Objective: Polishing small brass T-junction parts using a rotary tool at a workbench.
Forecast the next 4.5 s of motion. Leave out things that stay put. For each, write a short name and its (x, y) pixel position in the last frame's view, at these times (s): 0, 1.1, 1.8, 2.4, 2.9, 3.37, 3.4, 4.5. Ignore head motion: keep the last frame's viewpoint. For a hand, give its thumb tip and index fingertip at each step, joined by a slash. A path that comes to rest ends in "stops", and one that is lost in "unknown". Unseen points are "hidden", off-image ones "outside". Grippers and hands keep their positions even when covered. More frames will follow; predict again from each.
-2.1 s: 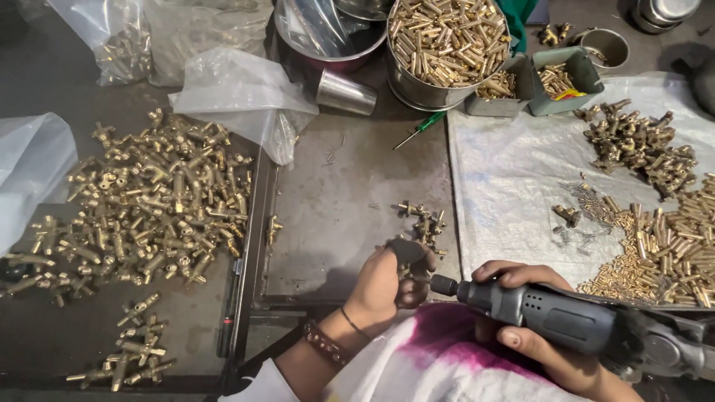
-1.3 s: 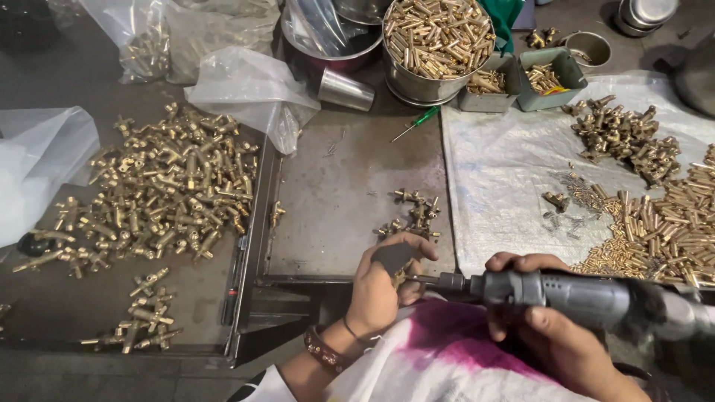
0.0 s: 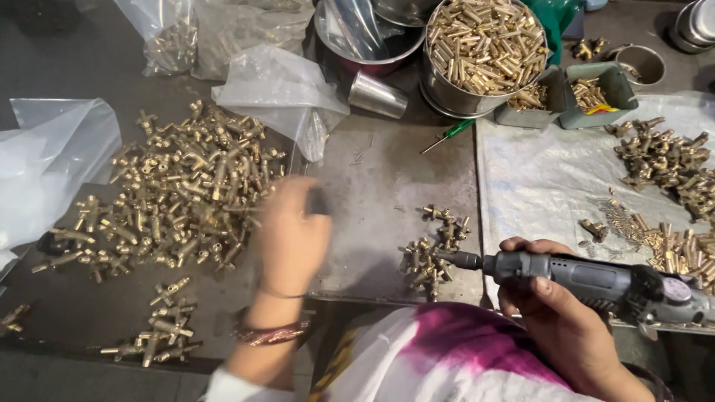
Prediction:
grey and black rotary tool: (583, 280) (622, 339) (637, 357) (626, 354) (637, 338) (621, 335) (619, 335) (617, 331)
brass T-junction part: hidden (431, 278) (460, 273) (449, 275) (455, 283) hidden hidden hidden
left hand: (318, 214)/(321, 189) (438, 256)/(445, 268) (468, 237)/(485, 272) (454, 242)/(473, 257) (448, 269)/(477, 264) (280, 198)/(272, 176) (300, 203)/(296, 180) (433, 238)/(440, 240)
right hand: (543, 286)/(535, 249) (556, 342)/(556, 295) (561, 362)/(571, 310) (551, 360)/(558, 306) (571, 351)/(563, 290) (557, 340)/(559, 292) (555, 339)/(556, 292) (548, 334)/(552, 286)

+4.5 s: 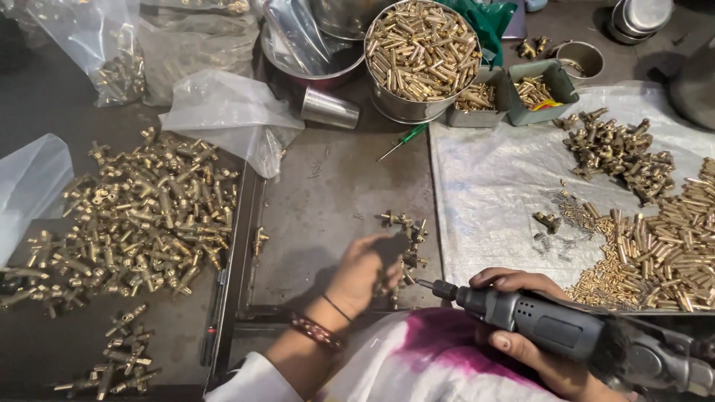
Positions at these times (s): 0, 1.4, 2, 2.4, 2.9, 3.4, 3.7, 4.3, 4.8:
grey and black rotary tool: (556, 328) (552, 367) (552, 348) (548, 334) (540, 335) (522, 330) (518, 325) (514, 325) (516, 332)
brass T-junction part: (391, 268) (408, 279) (401, 281) (400, 285) (384, 267) hidden hidden hidden hidden
left hand: (393, 247)/(400, 249) (409, 247)/(429, 275) (401, 246)/(421, 265) (394, 262)/(412, 259) (369, 255)/(388, 255) (257, 238)/(245, 215) (260, 240)/(247, 221) (256, 243)/(249, 226) (255, 241)/(249, 227)
right hand: (494, 336)/(496, 288) (482, 371)/(492, 319) (488, 359)/(490, 304) (487, 349)/(487, 294) (481, 349)/(482, 296) (466, 342)/(470, 296) (464, 340)/(466, 294) (461, 341)/(462, 294) (461, 349)/(464, 301)

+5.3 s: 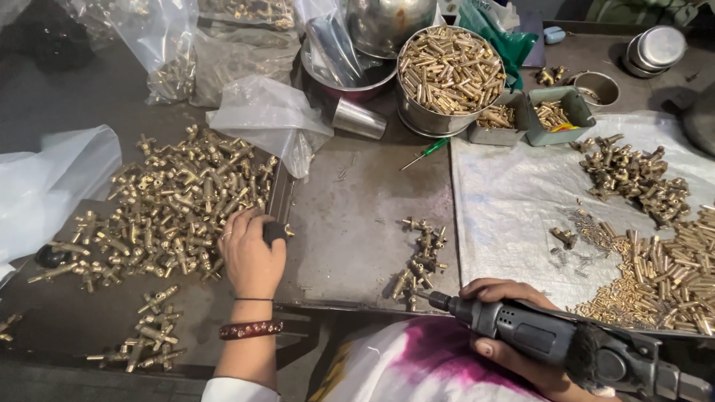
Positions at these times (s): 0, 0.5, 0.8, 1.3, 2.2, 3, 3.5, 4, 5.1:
grey and black rotary tool: (533, 331) (533, 323) (532, 313) (522, 307) (560, 294) (574, 333) (558, 362) (562, 360) (537, 330)
brass T-junction part: hidden hidden hidden hidden (415, 256) (420, 269) (421, 275) (422, 289) hidden
left hand: (275, 237)/(271, 223) (289, 239)/(280, 215) (280, 223)/(263, 182) (396, 241)/(403, 214) (415, 239)/(423, 249) (425, 238)/(443, 268) (429, 251)/(446, 271) (432, 261)/(448, 278) (394, 272)/(402, 270)
right hand: (478, 345)/(482, 300) (483, 335)/(486, 293) (483, 327)/(485, 285) (472, 322)/(476, 279) (503, 304)/(512, 254) (515, 344)/(519, 294) (490, 367)/(505, 319) (499, 370)/(506, 318) (481, 338)/(490, 294)

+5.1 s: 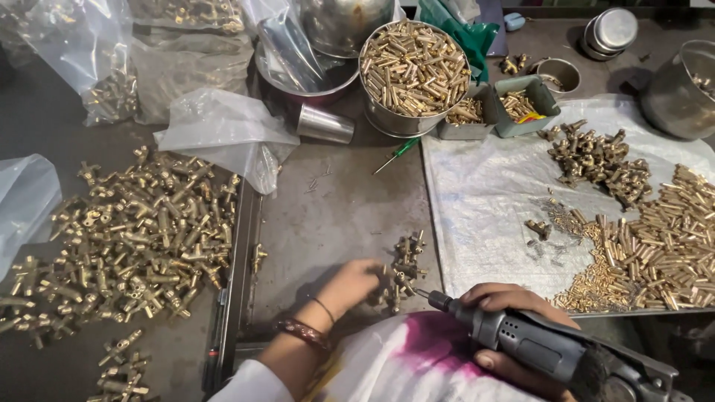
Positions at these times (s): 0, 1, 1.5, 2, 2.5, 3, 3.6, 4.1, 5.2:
grey and black rotary tool: (536, 343) (481, 372) (474, 374) (462, 368) (512, 344) (530, 333) (556, 267) (557, 294) (600, 344)
brass T-junction part: hidden (343, 293) (323, 293) (328, 307) hidden hidden hidden hidden hidden
brass T-junction part: hidden hidden hidden hidden hidden hidden (393, 248) (408, 267) (442, 272)
left hand: (381, 281)/(389, 278) (347, 265)/(362, 287) (326, 254)/(350, 290) (331, 276)/(353, 286) (215, 252)/(224, 244) (380, 257)/(393, 239) (400, 225)/(405, 238) (408, 242)/(423, 258) (446, 249)/(466, 270)
right hand: (479, 355)/(485, 308) (424, 380)/(434, 319) (416, 384)/(426, 321) (410, 381)/(416, 320) (455, 349)/(468, 300) (484, 324)/(495, 299) (502, 286)/(505, 245) (510, 313)/(505, 267) (541, 361)/(547, 311)

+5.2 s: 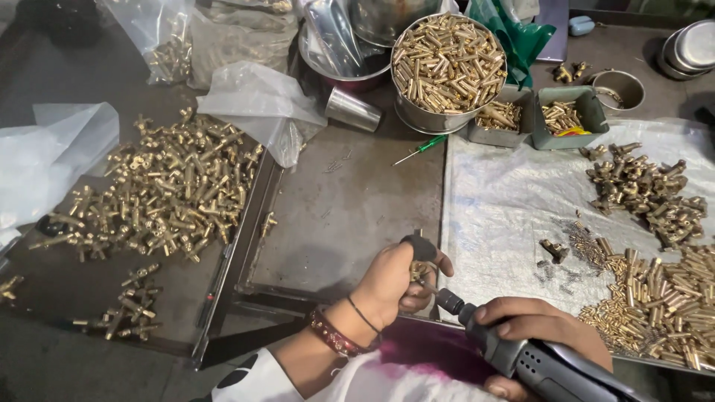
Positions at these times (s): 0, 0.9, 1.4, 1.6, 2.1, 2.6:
grey and black rotary tool: (550, 375) (536, 354) (523, 330) (537, 317) (567, 342) (563, 398)
brass T-junction part: hidden (415, 251) (415, 237) (395, 235) (417, 264) (421, 290)
left hand: (428, 250)/(444, 274) (275, 225)/(276, 206) (414, 247)/(419, 236) (405, 230)/(415, 220) (420, 239)/(431, 262) (434, 262)/(447, 284)
right hand: (485, 377)/(503, 329) (480, 357)/(489, 314) (476, 340)/(489, 294) (481, 324)/(495, 281) (505, 345)/(513, 294) (494, 390)/(514, 341)

